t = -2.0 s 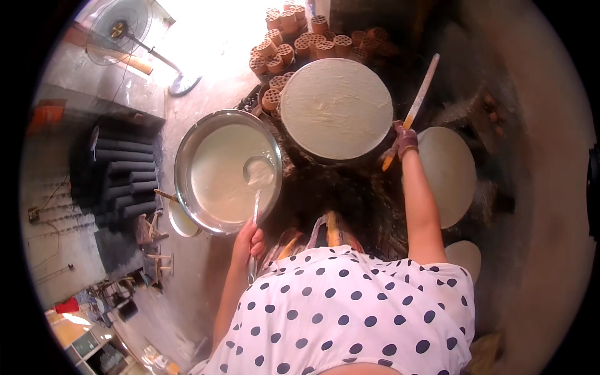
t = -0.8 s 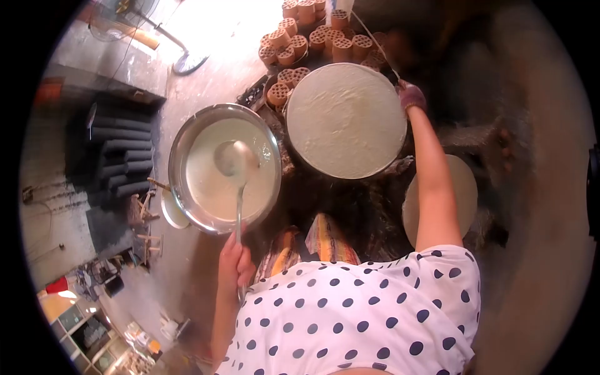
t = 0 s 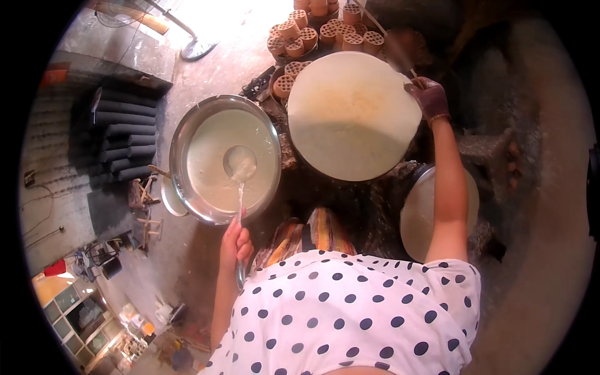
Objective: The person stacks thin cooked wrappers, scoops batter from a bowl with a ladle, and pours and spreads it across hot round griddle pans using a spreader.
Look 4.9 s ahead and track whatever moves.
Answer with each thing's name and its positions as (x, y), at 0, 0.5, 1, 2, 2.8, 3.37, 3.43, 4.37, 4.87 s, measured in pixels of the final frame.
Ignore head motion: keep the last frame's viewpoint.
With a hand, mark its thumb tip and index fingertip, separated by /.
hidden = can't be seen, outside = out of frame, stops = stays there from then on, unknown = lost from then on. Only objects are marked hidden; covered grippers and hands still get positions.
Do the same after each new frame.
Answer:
metal ladle: (241, 190) (232, 185) (306, 228) (283, 353) (196, 223) (232, 157) (232, 160) (141, 186) (190, 169)
long flat spreader with wooden handle: (397, 52) (433, 100) (329, 359) outside (253, 265) (249, 193) (247, 187) (212, 174) (256, 174)
thin round cooked wrapper: (353, 115) (370, 132) (336, 304) outside hidden hidden hidden hidden hidden
left hand: (238, 225)/(244, 212) (225, 219)/(232, 204) (277, 234)/(292, 230) (271, 350)/(273, 350) (191, 241)/(198, 232) (224, 169)/(228, 170) (227, 170)/(230, 171) (148, 215)/(152, 200) (191, 196)/(199, 185)
right hand: (406, 86)/(410, 85) (423, 137)/(432, 140) (308, 345)/(310, 340) (248, 373)/(250, 374) (259, 290)/(265, 281) (259, 212)/(260, 201) (255, 212)/(256, 202) (248, 194)/(247, 193) (287, 203)/(279, 185)

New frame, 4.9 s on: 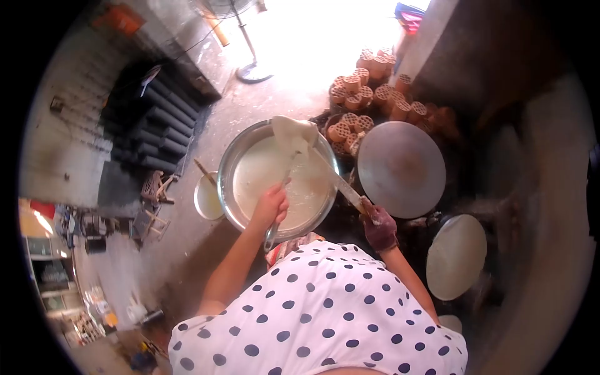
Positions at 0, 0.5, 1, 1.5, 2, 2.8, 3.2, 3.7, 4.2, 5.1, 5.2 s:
metal ladle: (291, 164) (385, 152) (431, 180) (428, 155) (370, 135) (320, 179) (320, 184) (319, 190) (316, 193) (317, 204) (319, 208)
long flat spreader with wooden handle: (344, 187) (407, 212) (440, 220) (431, 193) (429, 193) (423, 170) (426, 174) (421, 169) (414, 169) (404, 181) (417, 174)
left hand: (283, 187)/(292, 182) (378, 153)/(387, 155) (428, 183)/(428, 185) (420, 163)/(419, 161) (357, 155)/(362, 149) (306, 200)/(314, 193) (308, 205)/(316, 198) (306, 212)/(314, 205) (305, 212)/(312, 206) (311, 225)/(315, 218) (313, 227)/(317, 220)
right hand: (363, 216)/(363, 199) (407, 249)/(416, 238) (435, 250)/(443, 242) (415, 215)/(422, 214) (417, 209)/(422, 205) (419, 188)/(419, 190) (428, 190)/(427, 193) (425, 184)/(425, 186) (418, 186)/(422, 180) (418, 197)/(419, 185) (421, 194)/(422, 182)

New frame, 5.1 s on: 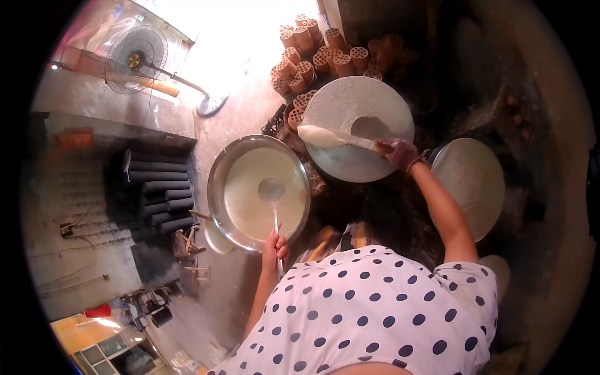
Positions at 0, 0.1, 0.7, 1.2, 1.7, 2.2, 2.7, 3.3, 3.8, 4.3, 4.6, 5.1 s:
metal ladle: (275, 211) (280, 213) (294, 199) (257, 233) (240, 237) (257, 230) (286, 219) (284, 217) (288, 220) (308, 205) (321, 167) (294, 180)
long flat spreader with wooden handle: (358, 142) (370, 127) (367, 162) (333, 180) (333, 186) (342, 190) (366, 187) (406, 160) (384, 160) (382, 154) (391, 161) (359, 185)
left hand: (276, 233)/(281, 224) (280, 234)/(284, 225) (293, 217)/(297, 209) (257, 250)/(262, 242) (238, 257)/(244, 246) (253, 249)/(260, 239) (280, 240)/(286, 229) (281, 241)/(287, 229) (282, 244)/(290, 232) (301, 221)/(308, 216) (323, 181)/(327, 181) (286, 202)/(296, 190)
right hand: (383, 150)/(377, 137) (384, 145)/(380, 132) (394, 170)/(392, 162) (332, 191)/(328, 192) (330, 199)/(328, 205) (347, 208)/(345, 213) (378, 206)/(376, 211) (401, 187)/(408, 178) (388, 177)/(390, 172) (391, 174)/(391, 166) (385, 194)/(388, 184) (371, 199)/(374, 190)

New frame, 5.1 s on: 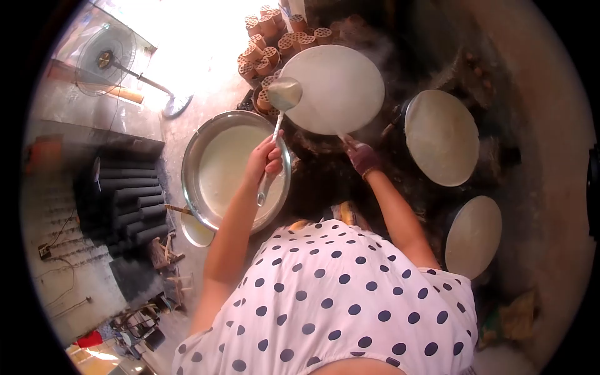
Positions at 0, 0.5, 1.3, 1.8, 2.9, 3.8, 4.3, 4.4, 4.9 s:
metal ladle: (279, 120) (263, 170) (371, 129) (356, 133) (426, 263) (409, 345) (444, 245) (467, 207) (470, 149)
long flat spreader with wooden handle: (340, 134) (351, 142) (470, 108) (476, 100) outside outside (435, 300) (448, 283) (472, 191)
thin round cooked wrapper: (442, 138) (442, 138) (435, 142) (446, 141) outside outside stops
left hand: (273, 143)/(281, 132) (256, 197)/(263, 186) (355, 154)/(358, 147) (343, 154)/(347, 147) (414, 254)/(417, 260) (400, 346)/(402, 343) (426, 251)/(432, 247) (452, 212)/(455, 209) (465, 149)/(461, 152)
right hand: (354, 145)/(355, 138) (350, 167)/(359, 160) (481, 139)/(483, 143) (488, 134)/(490, 136) outside outside (410, 321)/(414, 316) (423, 305)/(428, 300) (459, 218)/(468, 214)

